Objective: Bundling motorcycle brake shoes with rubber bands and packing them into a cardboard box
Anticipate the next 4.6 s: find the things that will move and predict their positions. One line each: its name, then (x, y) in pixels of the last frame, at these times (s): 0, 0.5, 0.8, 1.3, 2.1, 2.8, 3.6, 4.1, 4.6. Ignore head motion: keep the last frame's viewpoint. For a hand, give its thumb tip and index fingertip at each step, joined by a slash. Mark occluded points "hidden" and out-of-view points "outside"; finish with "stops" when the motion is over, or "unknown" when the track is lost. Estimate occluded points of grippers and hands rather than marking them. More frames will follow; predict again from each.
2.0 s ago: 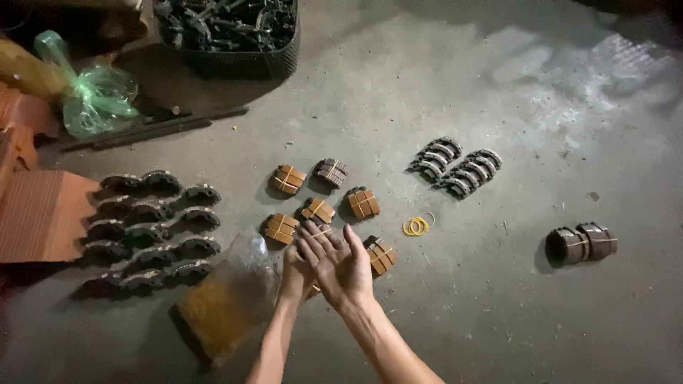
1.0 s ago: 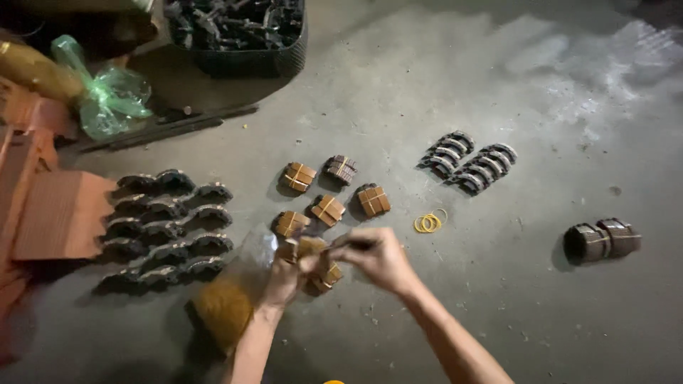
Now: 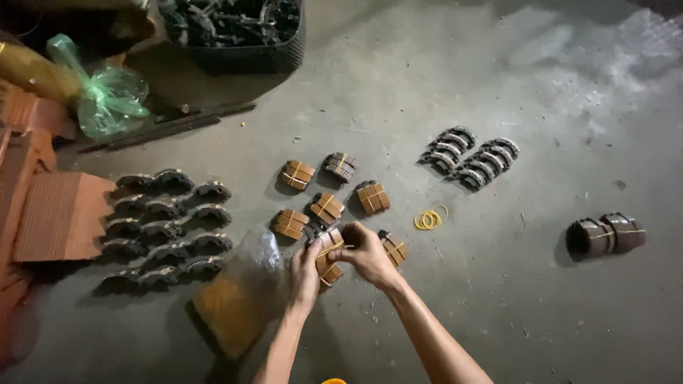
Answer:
bundle of tan-lined brake shoes: (327, 245) (325, 246) (330, 245) (342, 246) (337, 237) stops
curved brake shoe: (459, 134) (459, 134) (459, 134) (459, 134) (459, 134) (459, 134) (459, 134) (427, 146) (432, 162)
left hand: (325, 240)/(327, 245) (322, 231)/(331, 240) (329, 248)/(337, 259) (309, 285)/(311, 275) (340, 301)/(346, 298) (339, 302)/(342, 301) (400, 318)/(397, 314) unknown
right hand: (319, 259)/(333, 236) (319, 260)/(330, 237) (326, 255)/(337, 229) (341, 245)/(345, 233) (399, 216)/(397, 210) (429, 212)/(429, 204) (451, 174)/(453, 169) (425, 177)/(427, 146) (473, 203)/(474, 195)

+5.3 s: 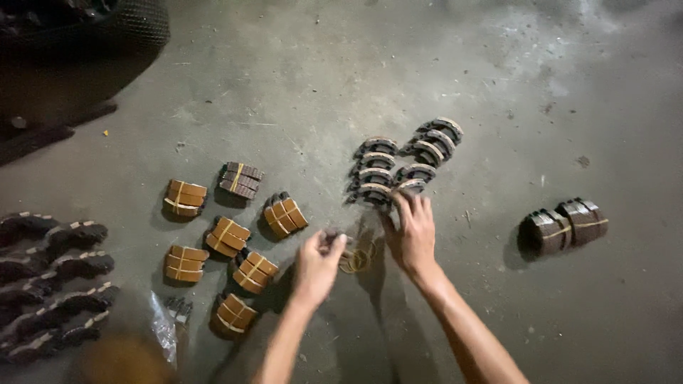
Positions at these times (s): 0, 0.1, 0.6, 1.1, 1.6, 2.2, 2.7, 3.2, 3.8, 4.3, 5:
curved brake shoe: (372, 193) (372, 193) (366, 225) (342, 227) (338, 233) (353, 244) (372, 239) (370, 245) (370, 249) (345, 244) (357, 242)
curved brake shoe: (374, 177) (374, 177) (374, 177) (378, 186) (353, 224) (365, 234) (381, 234) (379, 240) (378, 242) (356, 235) (364, 231)
curved brake shoe: (376, 161) (376, 161) (376, 161) (376, 161) (376, 161) (400, 204) (377, 235) (380, 239) (374, 243) (368, 173) (371, 174)
curved brake shoe: (409, 189) (407, 186) (418, 190) (418, 190) (418, 190) (418, 190) (418, 190) (418, 190) (418, 190) (418, 190) (415, 228)
left hand: (349, 239)/(344, 236) (357, 236)/(354, 235) (361, 218)/(353, 234) (359, 223)/(352, 249) (354, 233)/(345, 251) (335, 229)/(358, 226) (380, 233)/(375, 239) (350, 223)/(365, 230) (362, 228)/(368, 248) (349, 245)/(347, 241) (298, 240)/(338, 225)
right hand: (383, 219)/(390, 195) (385, 216)/(392, 177) (372, 234)/(373, 223) (376, 196)/(391, 193) (397, 200)/(397, 194) (402, 215)/(414, 208) (383, 247)/(386, 236) (385, 250)/(391, 235) (380, 257)/(385, 244) (382, 183)/(385, 162) (414, 240)/(424, 232)

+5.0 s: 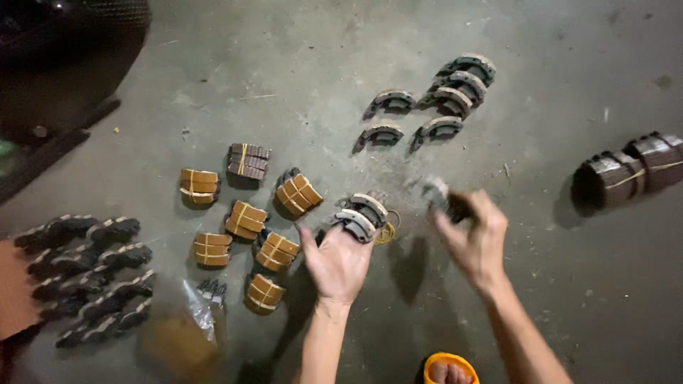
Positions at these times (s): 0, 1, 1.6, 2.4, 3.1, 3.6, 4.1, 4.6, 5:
curved brake shoe: (355, 224) (355, 222) (352, 220) (355, 218) (355, 217) (359, 214) (362, 222) (365, 226) (373, 225)
curved brake shoe: (367, 208) (369, 206) (363, 203) (367, 204) (371, 201) (372, 198) (376, 205) (380, 210) (387, 208)
curved brake shoe: (437, 195) (346, 243) (343, 239) (347, 237) (344, 235) (346, 233) (350, 240) (355, 243) (361, 243)
curved brake shoe: (440, 128) (440, 128) (429, 183) (338, 258) (333, 254) (334, 252) (337, 258) (343, 261) (350, 261)
curved brake shoe: (473, 67) (473, 67) (473, 67) (473, 67) (473, 67) (481, 64) (414, 189) (401, 208) (408, 209)
left hand: (295, 225)/(340, 202) (315, 226)/(346, 196) (303, 224)/(341, 193) (292, 241)/(320, 217) (296, 215)/(363, 194) (297, 216)/(353, 200) (298, 224)/(348, 209) (300, 226)/(346, 214) (306, 218)/(346, 215)
right hand: (433, 211)/(445, 200) (450, 167)/(457, 152) (434, 195)/(447, 185) (344, 281)/(359, 255) (489, 140)/(489, 134) (489, 69)/(497, 63) (422, 204)/(429, 197) (406, 228)/(417, 215) (411, 228)/(421, 217)

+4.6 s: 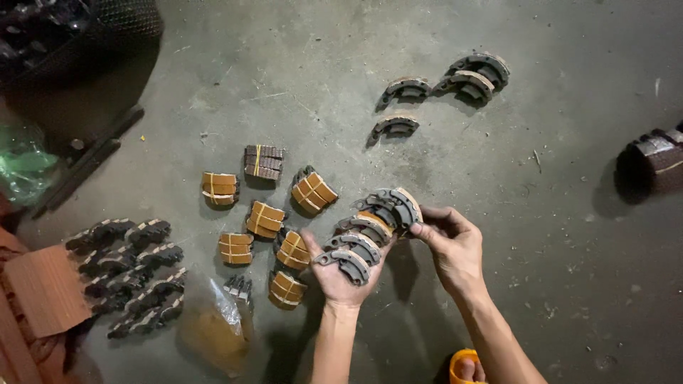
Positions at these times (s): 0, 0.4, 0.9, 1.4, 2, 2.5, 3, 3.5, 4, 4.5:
curved brake shoe: (367, 227) (374, 226) (374, 224) (378, 225) (417, 268) (449, 259) stops
curved brake shoe: (381, 210) (387, 210) (387, 207) (388, 209) (382, 243) (379, 230) (400, 235) (385, 232) (407, 228) (459, 259)
curved brake shoe: (357, 245) (362, 245) (363, 243) (369, 243) (366, 262) (365, 251) (380, 258) (522, 192) (497, 215) (475, 234)
curved brake shoe: (347, 263) (352, 264) (349, 263) (354, 267) (346, 285) (348, 272) (368, 280) (352, 275) (371, 271) (387, 275)
curved brake shoe: (403, 207) (411, 208) (457, 232) (400, 218) (466, 245) (502, 205) (461, 243) stops
left hand: (302, 230)/(346, 217) (305, 223)/(344, 219) (315, 222)/(336, 235) (321, 217)/(359, 232) (316, 236)/(375, 221) (315, 228)/(361, 214) (331, 234)/(393, 213) (318, 237)/(369, 217) (344, 229)/(398, 211) (345, 227)/(399, 204)
right hand: (410, 227)/(422, 213) (415, 227)/(426, 214) (413, 236)/(425, 230) (381, 255)/(394, 205) (412, 260)/(434, 239) (492, 220)/(502, 195) (394, 282)/(387, 265) (525, 200)/(531, 188) (397, 246)/(415, 214) (384, 292)/(389, 270)

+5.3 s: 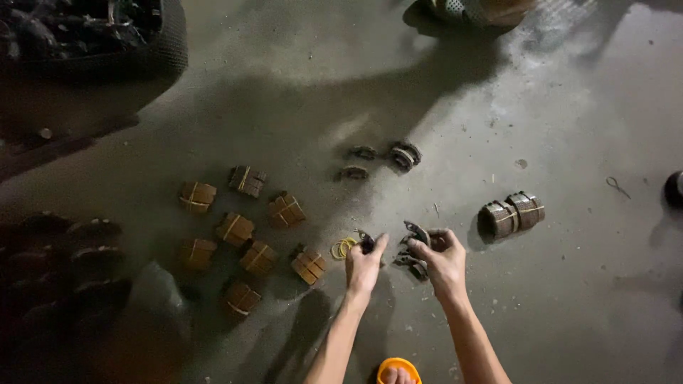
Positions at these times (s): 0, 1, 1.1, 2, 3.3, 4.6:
curved brake shoe: (417, 234) (331, 240) (327, 240) (332, 235) (322, 242) (332, 239)
curved brake shoe: (353, 173) (353, 173) (347, 182) (382, 175) (414, 171) (414, 171)
curved brake shoe: (367, 242) (322, 248) (317, 248) (322, 244) (310, 249) (323, 232)
curved brake shoe: (401, 159) (401, 159) (401, 159) (394, 161) (335, 240) (341, 244)
left hand: (393, 237)/(388, 251) (346, 247)/(341, 242) (348, 246)/(341, 242) (345, 244)/(343, 241) (340, 256)/(333, 256) (331, 237)/(335, 232)
right hand: (408, 241)/(425, 236) (365, 194)/(364, 189) (347, 184)/(349, 166) (403, 183)/(397, 155) (336, 253)/(335, 238) (376, 260)/(377, 260)

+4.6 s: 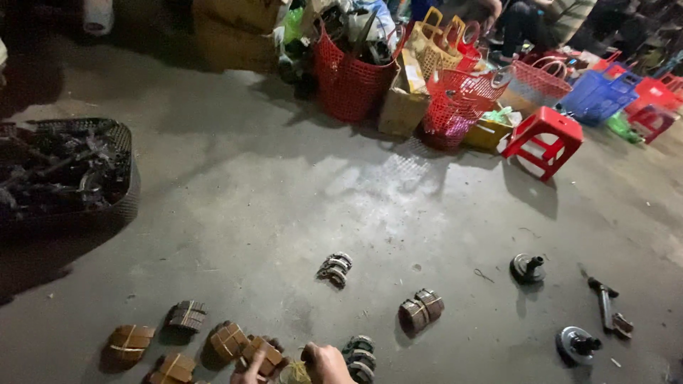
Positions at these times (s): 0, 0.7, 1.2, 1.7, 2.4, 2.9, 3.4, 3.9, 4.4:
curved brake shoe: (263, 353) (246, 351) (226, 364) (239, 359) (265, 344) (329, 379) (280, 350) (285, 351) (287, 346)
curved brake shoe: (253, 350) (235, 358) (214, 365) (229, 367) (253, 349) outside (272, 356) (277, 358) (277, 344)
curved brake shoe: (272, 359) (256, 349) (237, 364) (248, 357) (276, 341) (329, 368) (286, 343) (291, 342) (297, 350)
left hand: (261, 352)/(265, 348) (260, 343)/(253, 346) (232, 361)/(226, 363) (245, 350)/(246, 359) (284, 345)/(285, 351) outside/(347, 378) (265, 342)/(275, 345) (295, 367)/(300, 347) (292, 345)/(264, 354)
right hand: (307, 362)/(309, 361) (299, 337)/(297, 326) (277, 340)/(277, 334) (286, 340)/(288, 330) (299, 340)/(294, 332) (284, 337)/(285, 337) (306, 339)/(289, 340) (324, 334)/(287, 338) (317, 353)/(308, 345)

